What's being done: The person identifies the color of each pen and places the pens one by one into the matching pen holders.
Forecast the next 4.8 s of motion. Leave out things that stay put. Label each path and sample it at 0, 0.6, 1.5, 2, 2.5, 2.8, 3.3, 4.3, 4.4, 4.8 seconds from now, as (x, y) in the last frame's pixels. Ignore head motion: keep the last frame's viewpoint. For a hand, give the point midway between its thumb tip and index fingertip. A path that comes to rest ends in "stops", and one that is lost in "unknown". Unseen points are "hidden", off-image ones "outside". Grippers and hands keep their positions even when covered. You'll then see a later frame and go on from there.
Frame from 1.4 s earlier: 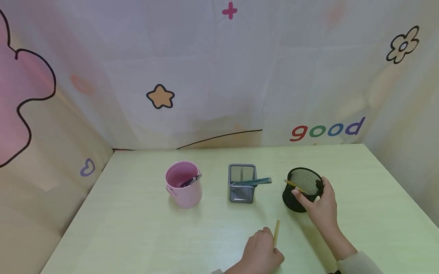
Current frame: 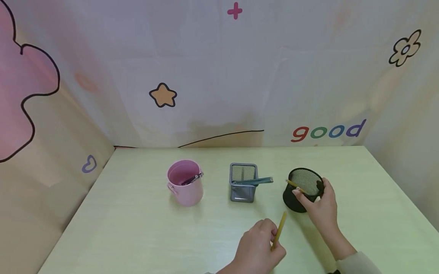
yellow pencil: (276, 240) (269, 230) (263, 209) (264, 197) (274, 192) (276, 192) (281, 193) (290, 195) stops
left hand: (276, 235) (270, 221) (260, 202) (262, 195) (270, 190) (273, 190) (278, 192) (289, 192) stops

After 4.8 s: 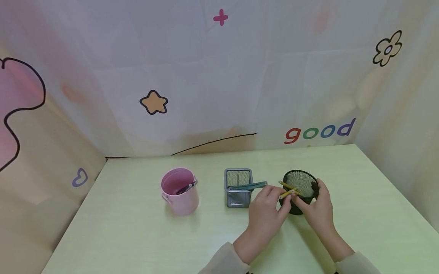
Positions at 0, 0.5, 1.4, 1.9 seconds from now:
left hand: (285, 192) (287, 190) (285, 192) (283, 202)

